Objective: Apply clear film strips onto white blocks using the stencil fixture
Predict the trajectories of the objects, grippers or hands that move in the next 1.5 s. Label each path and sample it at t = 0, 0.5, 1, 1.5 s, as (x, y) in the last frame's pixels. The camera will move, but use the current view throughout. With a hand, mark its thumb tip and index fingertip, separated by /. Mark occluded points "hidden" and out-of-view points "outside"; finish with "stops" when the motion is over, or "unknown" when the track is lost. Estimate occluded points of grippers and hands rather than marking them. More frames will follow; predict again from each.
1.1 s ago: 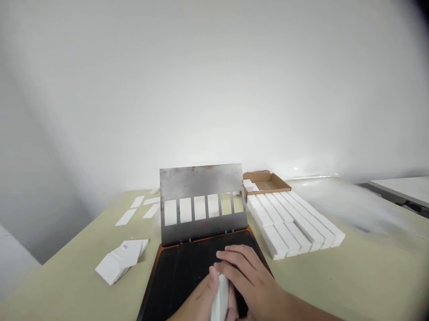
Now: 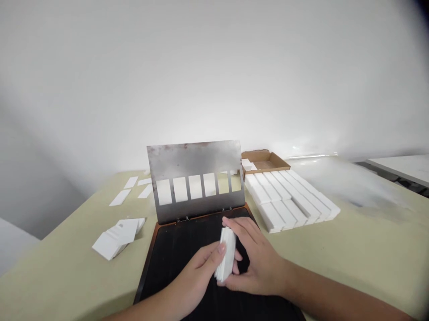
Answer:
stack of white cards: (226, 254) (227, 264) (226, 266) (227, 271)
left hand: (224, 243)/(238, 261) (228, 254)/(240, 267) (226, 258)/(234, 271) (228, 263)/(235, 274)
right hand: (223, 282)/(224, 221) (227, 294)/(219, 231) (228, 301)/(216, 231) (226, 313)/(217, 240)

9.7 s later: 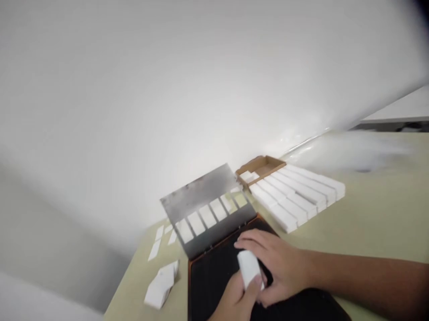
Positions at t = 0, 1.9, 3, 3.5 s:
stack of white cards: (251, 271) (247, 291) (247, 280) (246, 267)
left hand: (267, 276)/(267, 269) (243, 264)/(258, 265) (236, 263)/(254, 263) (241, 265)/(249, 261)
right hand: (259, 307)/(234, 254) (254, 318)/(231, 268) (259, 294)/(234, 257) (255, 283)/(234, 240)

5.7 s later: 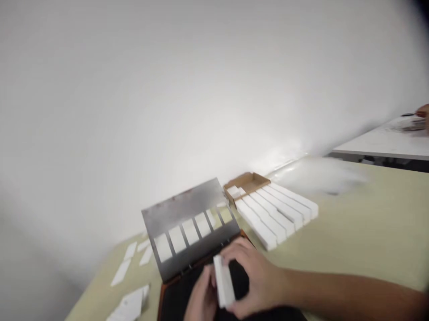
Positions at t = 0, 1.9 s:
stack of white cards: (224, 281) (288, 219)
left hand: (210, 267)/(218, 268) (215, 265)/(217, 282)
right hand: (232, 316)/(225, 273) (291, 232)/(279, 218)

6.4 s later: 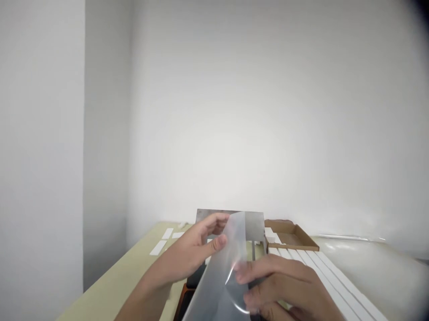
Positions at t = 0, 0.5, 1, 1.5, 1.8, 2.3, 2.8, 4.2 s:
translucent film sheet: (220, 276) (211, 319) outside outside outside outside outside outside
left hand: (229, 236)/(234, 222) (221, 260)/(224, 265) (231, 280)/(234, 289) (230, 274)/(238, 283) (230, 275)/(245, 284) (230, 280)/(255, 291) (232, 282)/(256, 285) (228, 285)/(253, 300)

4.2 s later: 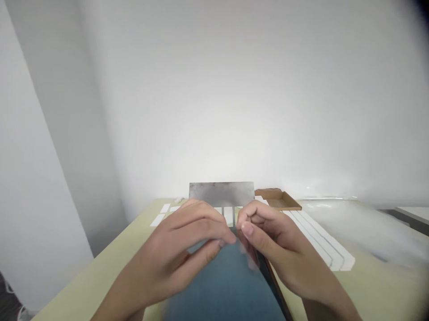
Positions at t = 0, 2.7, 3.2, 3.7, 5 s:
translucent film sheet: (218, 281) hidden hidden (270, 222) (208, 250)
clear film strip: hidden (187, 303) (186, 299) (187, 286) (187, 286)
left hand: (213, 237)/(234, 245) outside/(190, 298) outside/(188, 299) (179, 264)/(190, 239) (214, 223)/(228, 228)

